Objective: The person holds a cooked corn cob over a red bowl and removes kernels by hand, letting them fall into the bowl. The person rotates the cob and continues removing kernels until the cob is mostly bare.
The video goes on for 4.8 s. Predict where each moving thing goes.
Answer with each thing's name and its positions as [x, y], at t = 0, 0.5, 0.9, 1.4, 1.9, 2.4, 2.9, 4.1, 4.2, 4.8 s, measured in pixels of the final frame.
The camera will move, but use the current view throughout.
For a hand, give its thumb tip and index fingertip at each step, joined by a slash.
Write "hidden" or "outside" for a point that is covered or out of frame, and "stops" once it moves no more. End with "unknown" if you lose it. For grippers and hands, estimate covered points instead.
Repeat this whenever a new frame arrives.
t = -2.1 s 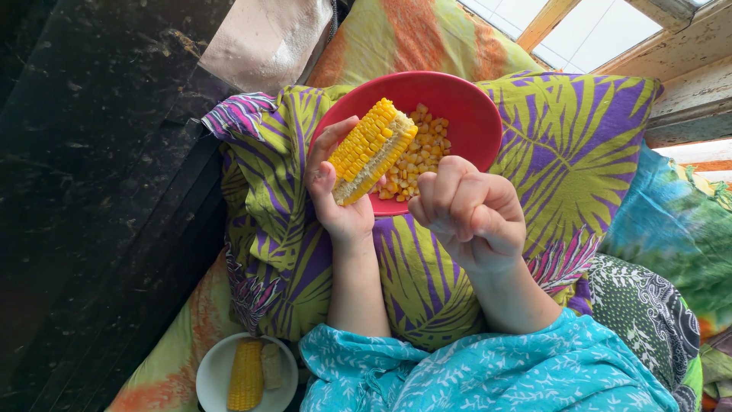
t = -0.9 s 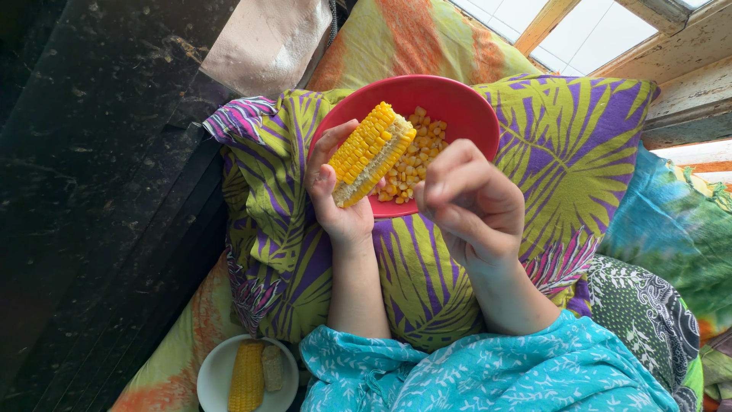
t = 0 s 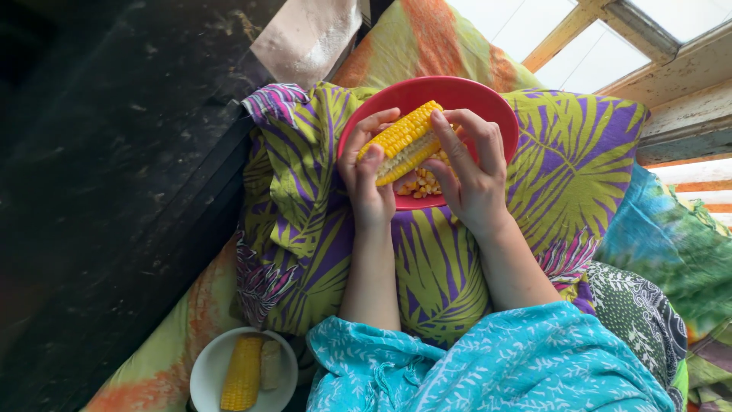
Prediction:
left hand: [373, 144]/[390, 118] [369, 141]/[394, 124] [390, 148]/[394, 118] [373, 149]/[390, 120] [368, 145]/[389, 125] [370, 140]/[390, 125] [368, 140]/[389, 124] [391, 141]/[386, 124] stops
right hand: [421, 157]/[435, 114] [418, 163]/[436, 134] [428, 149]/[437, 126] [420, 159]/[432, 117] [414, 164]/[426, 127] [412, 159]/[434, 126] [412, 161]/[417, 121] [450, 131]/[452, 122] [444, 139]/[446, 126] [435, 141]/[447, 123]

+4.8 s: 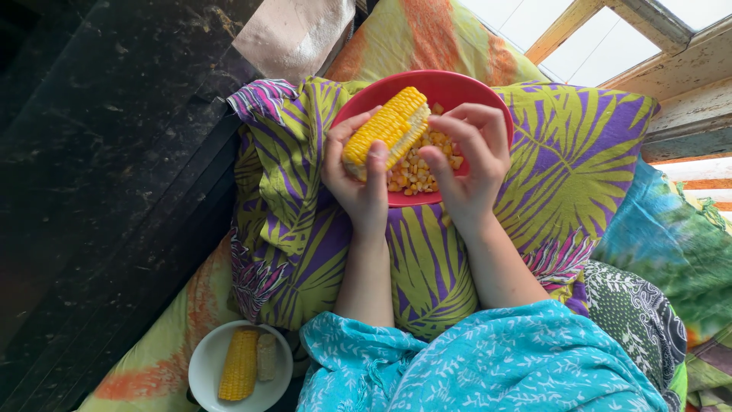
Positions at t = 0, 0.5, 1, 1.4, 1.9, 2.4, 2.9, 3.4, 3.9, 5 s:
left hand: [380, 142]/[367, 121] [370, 142]/[361, 119] [361, 135]/[348, 109] [371, 133]/[352, 115] [374, 131]/[357, 117] [405, 138]/[371, 117] [360, 137]/[336, 119] [370, 135]/[350, 117] [373, 133]/[355, 118] [372, 137]/[344, 119]
right hand: [426, 141]/[438, 123] [457, 126]/[467, 104] [398, 162]/[410, 113] [400, 155]/[400, 118] [401, 155]/[419, 130] [418, 145]/[429, 139] [439, 139]/[443, 111] [391, 165]/[396, 122] [396, 160]/[414, 132] [419, 141]/[438, 117]

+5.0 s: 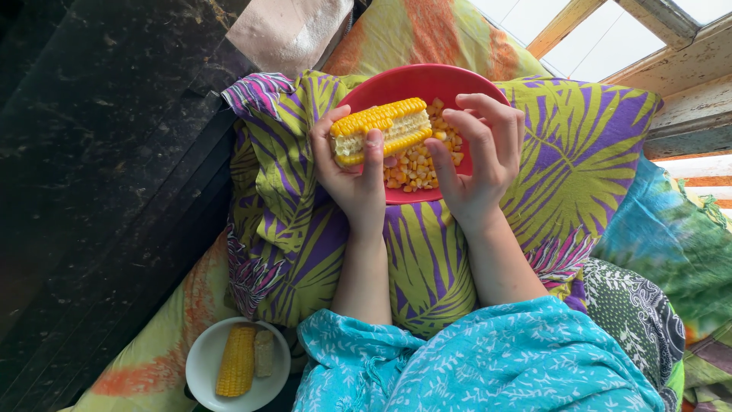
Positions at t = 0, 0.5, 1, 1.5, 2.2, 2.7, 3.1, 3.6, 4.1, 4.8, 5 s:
partly stripped yellow corn cob: [381, 132] [390, 136] [391, 133] [391, 136] [400, 140] [398, 137] [389, 133] [387, 139] [388, 144] [395, 145] [395, 145]
left hand: [374, 132]/[346, 113] [376, 136]/[358, 116] [378, 131]/[361, 114] [379, 129]/[363, 114] [390, 131]/[374, 116] [382, 128]/[368, 113] [388, 133]/[363, 112] [363, 135]/[354, 118] [371, 135]/[359, 124] [382, 126]/[369, 123] [381, 127]/[371, 124]
right hand: [422, 136]/[443, 112] [393, 163]/[399, 119] [395, 159]/[409, 138] [395, 161]/[401, 122] [396, 168]/[410, 135] [397, 168]/[404, 140] [411, 151]/[428, 126] [396, 165]/[410, 121] [384, 176]/[392, 136] [385, 170]/[397, 138] [385, 170]/[398, 137]

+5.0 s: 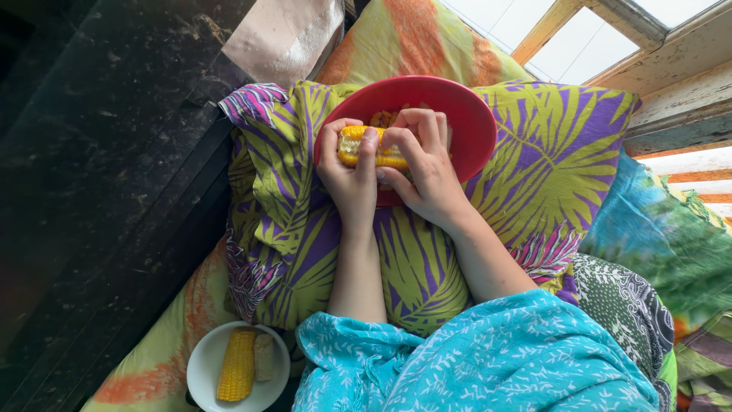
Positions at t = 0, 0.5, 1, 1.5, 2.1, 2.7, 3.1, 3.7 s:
partly stripped yellow corn cob: [383, 148] [382, 148] [382, 145] [372, 143] stops
left hand: [370, 130]/[360, 128] [368, 130]/[360, 129] [372, 132]/[359, 126] [361, 135]/[344, 126] [357, 139]/[339, 128] [335, 144]/[336, 126] stops
right hand: [375, 171]/[386, 140] [374, 173]/[388, 141] [375, 169]/[400, 140] [393, 155]/[406, 133] [404, 151]/[405, 124] [376, 167]/[376, 128] [379, 161]/[373, 135] [380, 162]/[372, 126]

